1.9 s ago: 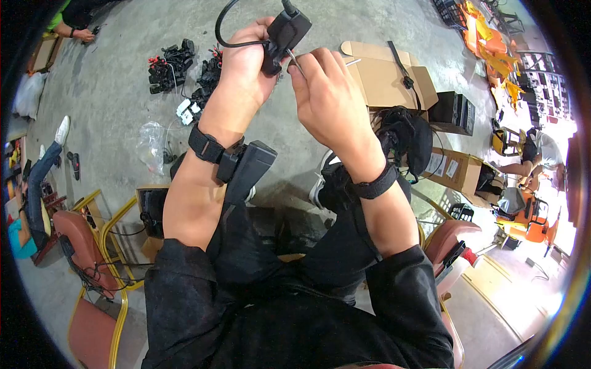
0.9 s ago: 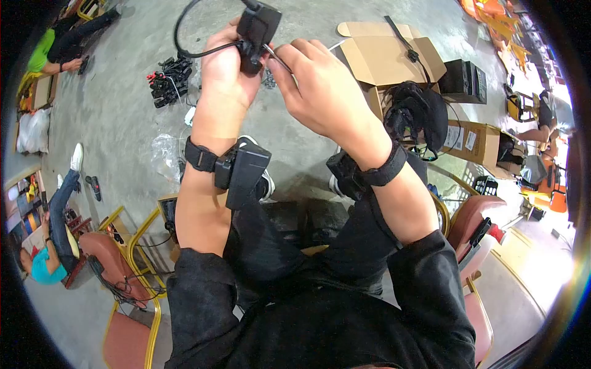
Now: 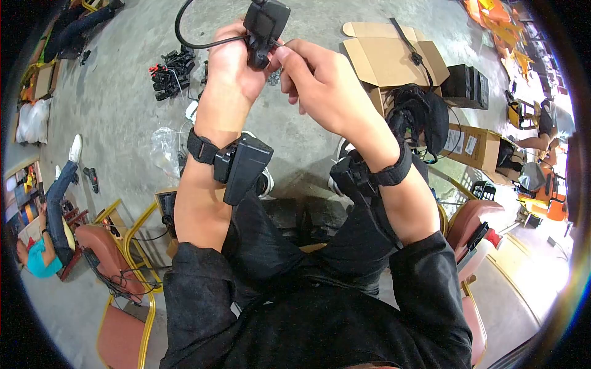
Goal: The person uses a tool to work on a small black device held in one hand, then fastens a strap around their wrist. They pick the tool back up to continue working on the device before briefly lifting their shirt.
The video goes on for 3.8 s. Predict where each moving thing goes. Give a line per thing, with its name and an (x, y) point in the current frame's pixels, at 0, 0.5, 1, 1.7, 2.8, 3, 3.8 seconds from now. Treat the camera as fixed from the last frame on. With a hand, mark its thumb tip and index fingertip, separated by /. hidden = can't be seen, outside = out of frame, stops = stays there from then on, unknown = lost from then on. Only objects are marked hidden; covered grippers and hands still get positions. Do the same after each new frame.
left hand: (245, 22)/(264, 20) (245, 21)/(266, 20) (240, 22)/(260, 22) (237, 24)/(257, 23) (239, 21)/(256, 19) (237, 25)/(255, 24) (233, 27)/(254, 24)
right hand: (280, 63)/(276, 64) (282, 61)/(289, 59) (280, 59)/(282, 53) (279, 65)/(275, 58) (281, 56)/(287, 40) (278, 63)/(274, 68) (283, 59)/(285, 66)

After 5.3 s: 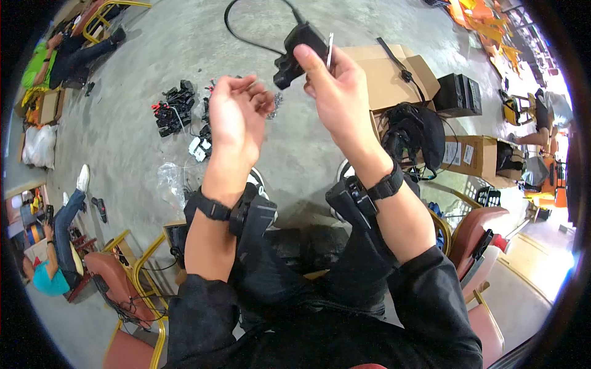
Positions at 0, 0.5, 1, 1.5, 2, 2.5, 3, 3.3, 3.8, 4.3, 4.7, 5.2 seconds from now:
small black device with looped cable: (300, 46) (315, 40) (279, 63) (284, 58) (277, 62) (288, 50) (272, 66) (293, 56) (275, 105) (262, 145) (255, 171) (265, 158)
silver L-shaped hex key: (330, 52) (341, 44) (298, 65) (303, 62) (301, 65) (321, 56) (308, 67) (330, 63) (310, 105) (293, 150) hidden hidden
left hand: (240, 78)/(254, 77) (373, 212)/(360, 185) (367, 197)/(359, 179) (373, 185)/(358, 177) (366, 203)/(351, 182) (375, 193)/(356, 182) (364, 212)/(341, 189) (371, 210)/(344, 194) (328, 210)/(313, 208) (338, 203)/(347, 192) (346, 187)/(346, 186) (354, 202)/(356, 206)
right hand: (296, 52)/(298, 59) (311, 44)/(315, 48) (286, 80)/(303, 63) (292, 77)/(310, 65) (280, 84)/(293, 73) (294, 62)/(298, 58) (275, 86)/(280, 74) (298, 58)/(288, 66) (263, 139)/(273, 126) (265, 197)/(269, 189) (275, 182)/(281, 182) (270, 167)/(291, 161)

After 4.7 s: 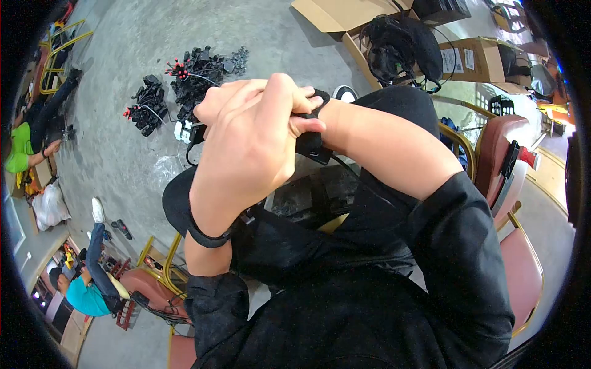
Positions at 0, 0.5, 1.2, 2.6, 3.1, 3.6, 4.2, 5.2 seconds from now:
small black device with looped cable: (199, 132) (200, 114) (201, 112) (187, 95) (192, 100) (199, 110) (200, 117) (235, 12)
left hand: (303, 111)/(297, 108) (316, 126)/(314, 131) (330, 156)/(331, 142) (334, 142)/(329, 125) (331, 119)/(341, 99) (334, 100)/(336, 82) (320, 92)/(329, 73) (387, 161)/(356, 120)
right hand: (226, 135)/(235, 132) (209, 121)/(236, 104) (230, 109)/(235, 105) (200, 107)/(216, 85) (218, 97)/(219, 93) (220, 110)/(217, 103) (225, 124)/(225, 113) outside

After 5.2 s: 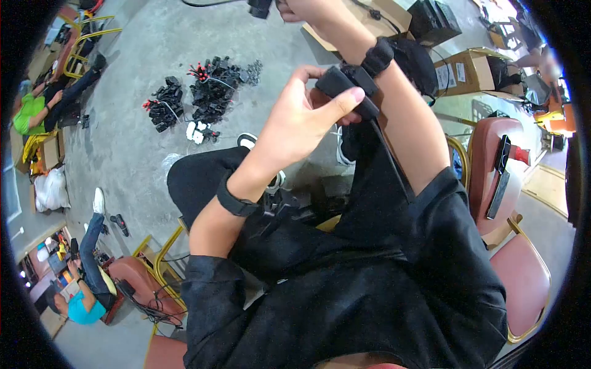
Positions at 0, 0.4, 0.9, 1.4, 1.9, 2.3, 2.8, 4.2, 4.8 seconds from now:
small black device with looped cable: (260, 6) (263, 103) (296, 190) (269, 178) (258, 183) (258, 189) (259, 182) (267, 194) (273, 196)
silver L-shaped hex key: hidden (309, 85) (323, 176) (333, 169) (318, 180) (305, 190) (299, 190) (286, 200) (293, 195)
left hand: (359, 93)/(338, 79) (364, 210)/(343, 190) (288, 182)/(303, 158) (258, 168)/(265, 149) (220, 198)/(244, 149) (215, 186)/(248, 162) (223, 176)/(239, 151) (237, 180)/(251, 162) (251, 179)/(268, 166)
right hand: outside (262, 102)/(275, 106) (303, 176)/(311, 190) (331, 180)/(310, 176) (319, 186)/(309, 189) (303, 197)/(300, 194) (304, 200)/(301, 195) (294, 210)/(296, 203) (300, 202)/(299, 193)

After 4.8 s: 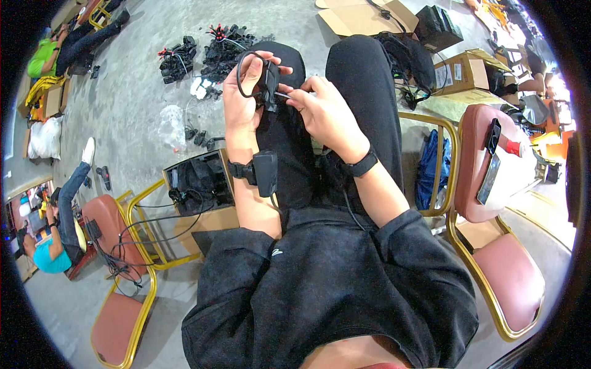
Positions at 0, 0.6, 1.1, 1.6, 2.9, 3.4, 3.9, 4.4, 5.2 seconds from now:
small black device with looped cable: (269, 83) (264, 84) (266, 84) (265, 84) (287, 106) (284, 124) (298, 105) (302, 106) (272, 75)
silver L-shaped hex key: (286, 96) (287, 92) (285, 96) (285, 94) (304, 109) (321, 130) (335, 119) (321, 104) (283, 86)
left hand: (254, 58)/(270, 56) (243, 60)/(258, 54) (249, 60)/(265, 58) (244, 61)/(260, 56) (268, 78)/(287, 73) (263, 96)/(284, 90) (289, 77)/(303, 76) (295, 82)/(304, 82) (248, 61)/(261, 53)
right hand: (292, 103)/(292, 96) (292, 102)/(293, 95) (289, 105)/(292, 97) (291, 102)/(291, 97) (311, 111)/(298, 107) (333, 126)/(320, 147) (349, 90)/(336, 110) (332, 91)/(315, 96) (289, 89)/(286, 89)

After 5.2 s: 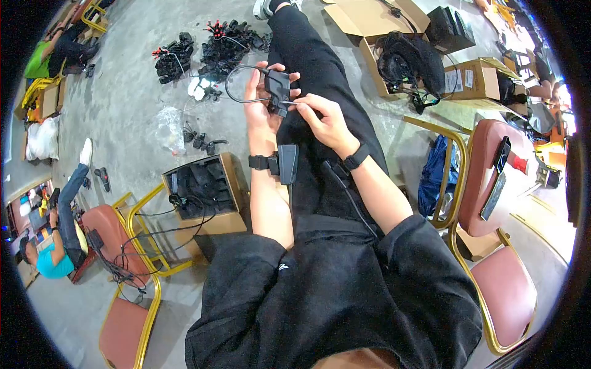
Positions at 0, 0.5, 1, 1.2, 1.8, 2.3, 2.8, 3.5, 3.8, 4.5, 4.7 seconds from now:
small black device with looped cable: (277, 89) (276, 94) (289, 104) (287, 104) (279, 103) (279, 104) (278, 103) (281, 104) (278, 103) (281, 105) (283, 106)
silver L-shaped hex key: (290, 102) (301, 104) (309, 111) (301, 109) (300, 111) (300, 108) (297, 109) (299, 109) (302, 104) (318, 99) (300, 110)
left hand: (250, 73)/(264, 64) (249, 78)/(262, 65) (268, 85)/(282, 77) (266, 85)/(286, 74) (267, 80)/(285, 84) (267, 80)/(280, 84) (266, 80)/(278, 87) (271, 83)/(281, 88) (264, 83)/(275, 87) (271, 81)/(282, 90) (274, 81)/(283, 92)
right hand: (297, 107)/(293, 106) (309, 109)/(304, 107) (317, 113)/(313, 113) (308, 114)/(307, 111) (307, 118)/(305, 110) (308, 115)/(306, 111) (305, 116)/(304, 110) (310, 115)/(306, 107) (306, 113)/(304, 109) (313, 116)/(306, 108) (308, 117)/(305, 111)

